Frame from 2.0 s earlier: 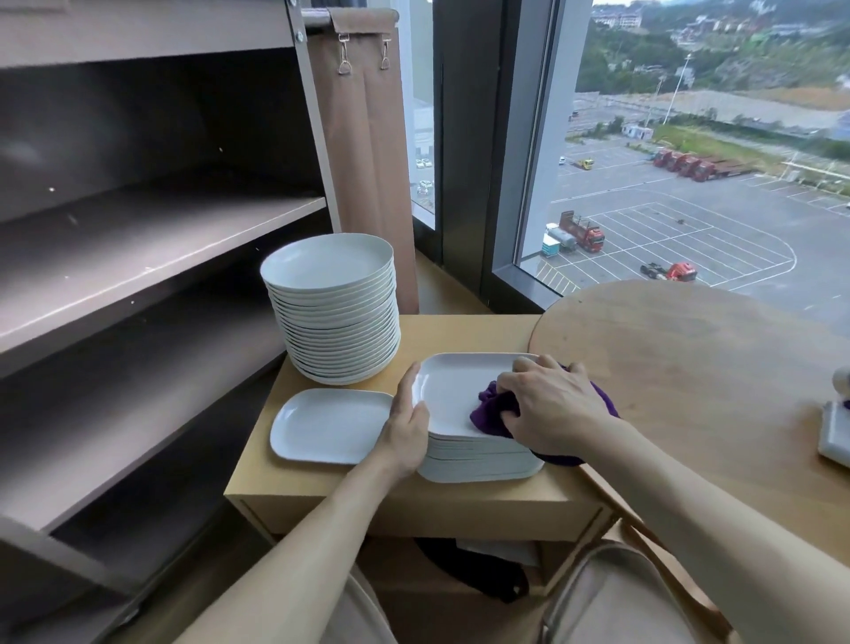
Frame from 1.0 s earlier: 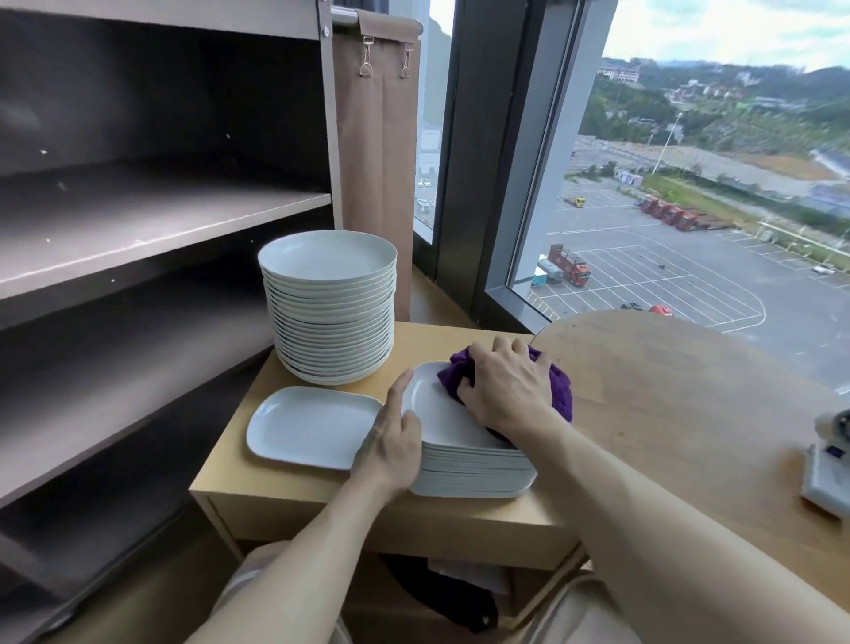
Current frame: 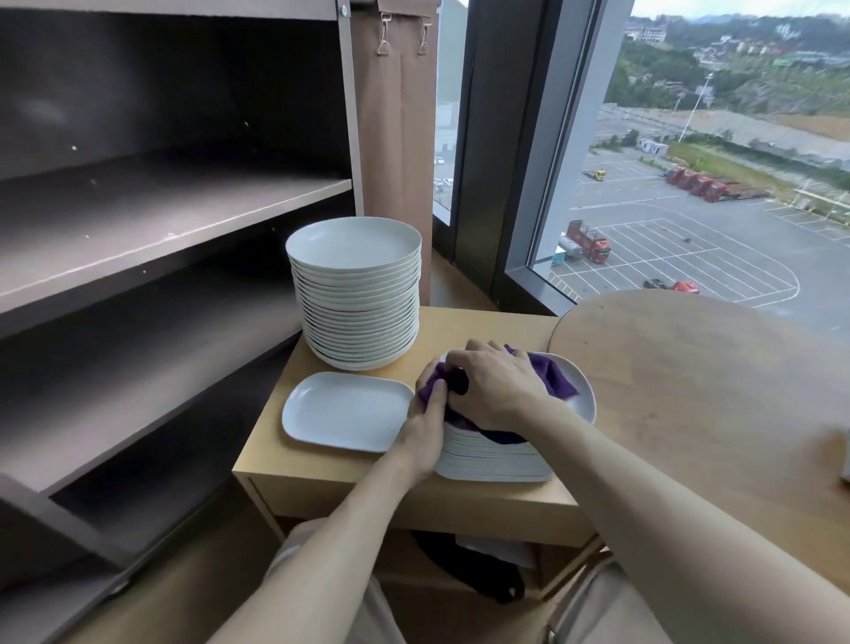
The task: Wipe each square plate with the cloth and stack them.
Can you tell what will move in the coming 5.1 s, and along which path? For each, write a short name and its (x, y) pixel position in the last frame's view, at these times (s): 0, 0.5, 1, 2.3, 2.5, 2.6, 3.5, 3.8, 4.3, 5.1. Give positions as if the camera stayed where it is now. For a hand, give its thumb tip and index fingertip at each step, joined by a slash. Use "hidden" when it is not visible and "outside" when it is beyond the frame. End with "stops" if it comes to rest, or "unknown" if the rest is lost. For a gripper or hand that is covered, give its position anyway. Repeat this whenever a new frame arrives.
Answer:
purple cloth: (538, 377) (560, 368) (527, 388) (516, 372) (493, 370) (499, 373) (470, 364) (515, 381) (524, 421) (538, 418)
left hand: (442, 373)/(446, 350) (436, 394)/(438, 358) (435, 395)/(438, 361) (438, 399)/(441, 360) (438, 400)/(438, 359) (439, 399)/(439, 360) (438, 401)/(433, 367) (438, 399)/(435, 369) (440, 399)/(429, 373) (454, 427)/(450, 429)
right hand: (439, 382)/(445, 374) (468, 355)/(476, 343) (530, 380)/(531, 366) (468, 363)/(482, 352) (485, 375)/(496, 360) (496, 390)/(504, 365) (463, 372)/(482, 361) (494, 404)/(526, 371) (526, 461)/(534, 398) (541, 459)/(548, 396)

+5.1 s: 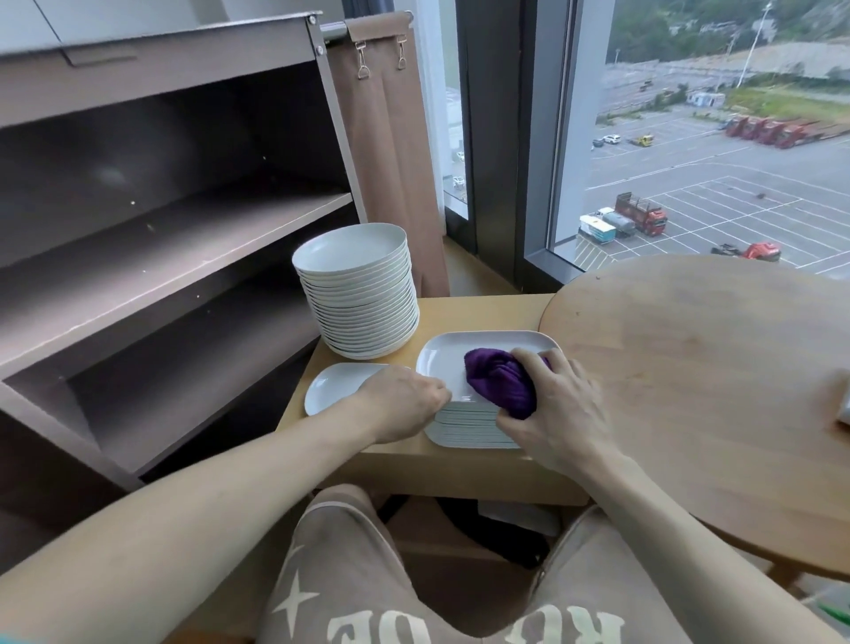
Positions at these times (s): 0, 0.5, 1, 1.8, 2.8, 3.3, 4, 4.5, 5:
purple cloth: (501, 378) (502, 378) (499, 377) (495, 385) (494, 390) (488, 387) (431, 370) (432, 358) (510, 338)
white rounded rectangular plate: (486, 367) (487, 366) (476, 361) (368, 346) (362, 390) (355, 388) stops
left hand: (433, 394)/(434, 397) (406, 388)/(418, 399) (395, 380)/(406, 390) (285, 375)/(301, 376) (322, 433)/(332, 408) (420, 430)/(431, 382) (415, 412)/(414, 376) (420, 415)/(410, 358) (413, 424)/(418, 362)
right hand: (502, 413)/(510, 359) (502, 410)/(510, 356) (500, 410)/(509, 353) (498, 418)/(505, 362) (497, 423)/(500, 369) (486, 413)/(494, 369) (425, 388)/(424, 351) (425, 366)/(435, 355) (500, 352)/(523, 337)

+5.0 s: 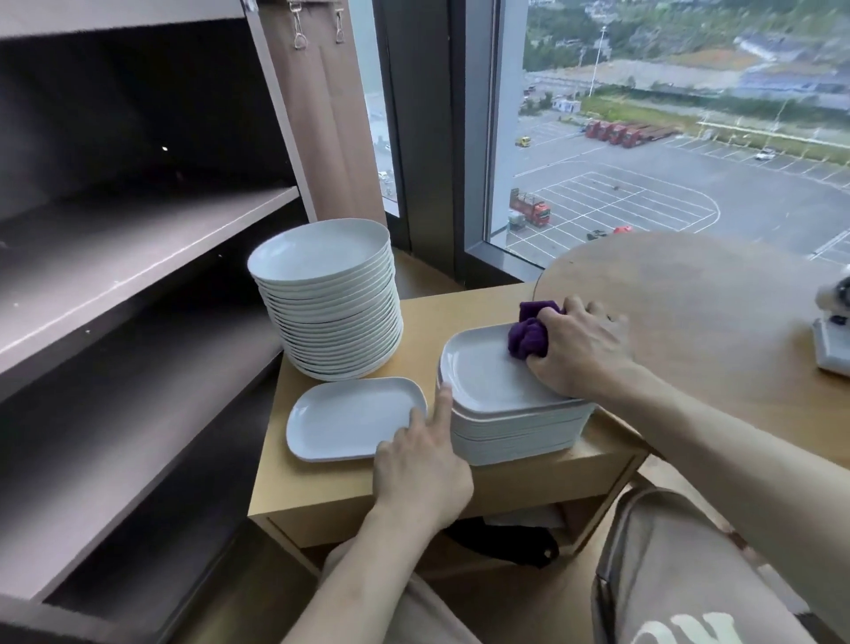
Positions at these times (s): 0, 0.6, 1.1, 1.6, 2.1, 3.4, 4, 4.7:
purple cloth: (531, 333) (505, 344) (459, 370) (532, 354) (455, 361) (476, 340) (489, 343) (466, 377)
left hand: (450, 450)/(442, 376) (469, 435)/(441, 364) (465, 460)/(432, 371) (464, 451)/(430, 371) (474, 459)/(428, 375) (474, 452)/(431, 374) (469, 455)/(434, 377) (494, 428)/(440, 371)
right hand: (526, 350)/(543, 330) (498, 351)/(505, 320) (456, 386)/(450, 359) (529, 363)/(530, 346) (449, 373)/(457, 353) (475, 349)/(473, 327) (486, 351)/(486, 333) (463, 399)/(448, 365)

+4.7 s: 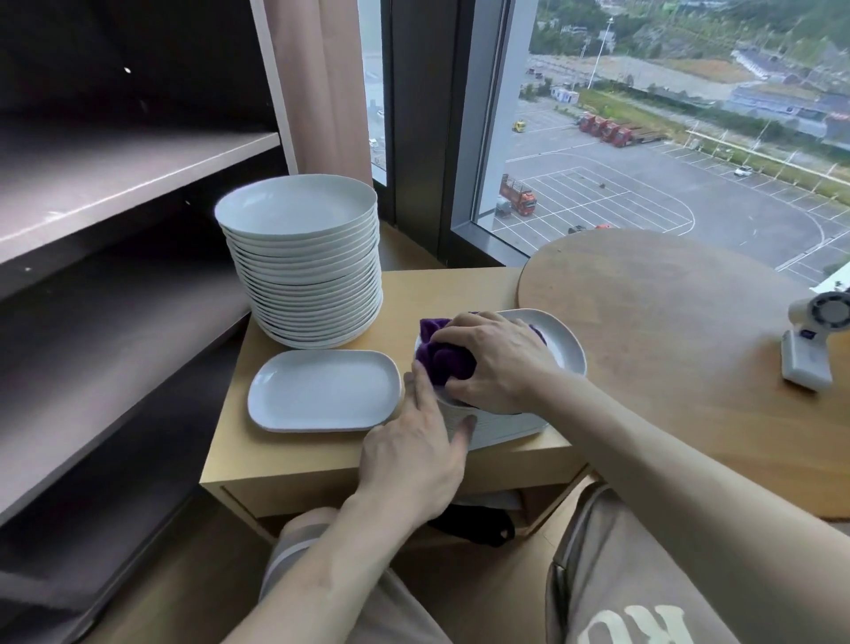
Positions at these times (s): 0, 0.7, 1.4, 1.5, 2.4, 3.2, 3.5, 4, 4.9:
purple cloth: (446, 356) (510, 375) (531, 403) (532, 400) (523, 415) (485, 380) (482, 384) (476, 386) (455, 391)
white rounded rectangular plate: (505, 359) (505, 359) (502, 364) (501, 360) (452, 344) (322, 383) (331, 388) (329, 387) (319, 394)
left hand: (471, 411)/(420, 348) (454, 407)/(453, 395) (455, 404)/(454, 406) (448, 399)/(448, 400) (404, 383)/(390, 361) (301, 407)/(260, 399) (297, 420)/(277, 408) (334, 408)/(293, 404) (425, 383)/(416, 344)
right hand: (441, 379)/(428, 342) (518, 401)/(496, 363) (533, 432)/(514, 385) (533, 428)/(515, 379) (524, 441)/(505, 386) (486, 406)/(475, 357) (481, 407)/(470, 361) (477, 405)/(466, 374) (457, 397)/(442, 388)

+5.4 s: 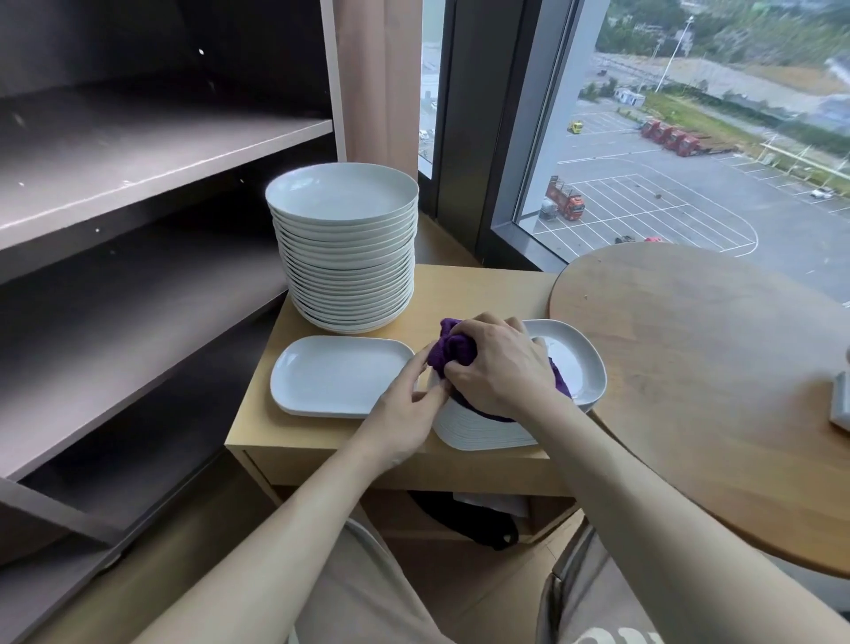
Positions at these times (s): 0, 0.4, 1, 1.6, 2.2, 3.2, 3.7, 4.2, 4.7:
purple cloth: (456, 351) (471, 333) (549, 361) (476, 382) (467, 337) (472, 367) (466, 330) (516, 353) (532, 395)
left hand: (451, 368)/(448, 333) (449, 384)/(438, 332) (465, 384)/(441, 336) (472, 388)/(442, 330) (465, 373)/(445, 318) (479, 401)/(438, 320) (469, 370)/(437, 319) (468, 379)/(454, 332) (486, 404)/(454, 343)
right hand: (448, 357)/(450, 341) (469, 340)/(478, 327) (552, 372)/(560, 362) (476, 389)/(472, 379) (460, 343)/(470, 330) (465, 376)/(468, 359) (460, 335)/(474, 323) (503, 370)/(520, 341) (523, 416)/(530, 377)

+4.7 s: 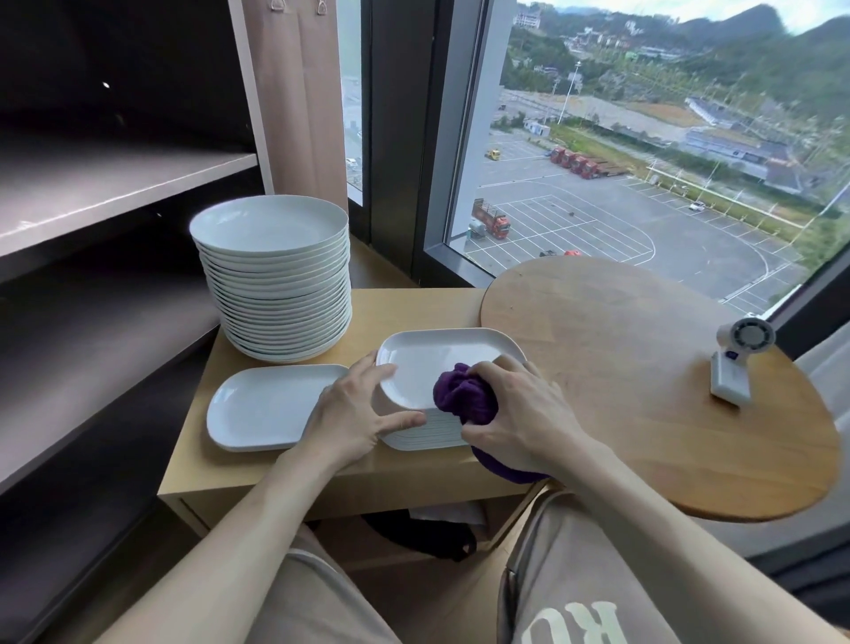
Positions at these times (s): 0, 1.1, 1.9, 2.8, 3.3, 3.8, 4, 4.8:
purple cloth: (469, 400) (479, 410) (484, 413) (477, 425) (464, 430) (461, 439) (466, 436) (479, 348)
white rounded rectangular plate: (450, 368) (450, 368) (451, 365) (404, 360) (362, 355) (302, 389) (296, 392) (281, 400)
left hand: (428, 413)/(394, 360) (395, 404)/(399, 378) (381, 403)/(404, 400) (335, 392)/(354, 358) (341, 407)/(346, 345) (236, 415)/(250, 395) (232, 424)/(257, 412) (391, 401)/(366, 354)
right hand: (462, 420)/(466, 383) (470, 425)/(466, 390) (475, 425)/(470, 392) (469, 440)/(461, 404) (455, 448)/(447, 416) (451, 456)/(440, 420) (459, 454)/(444, 417) (467, 359)/(474, 322)

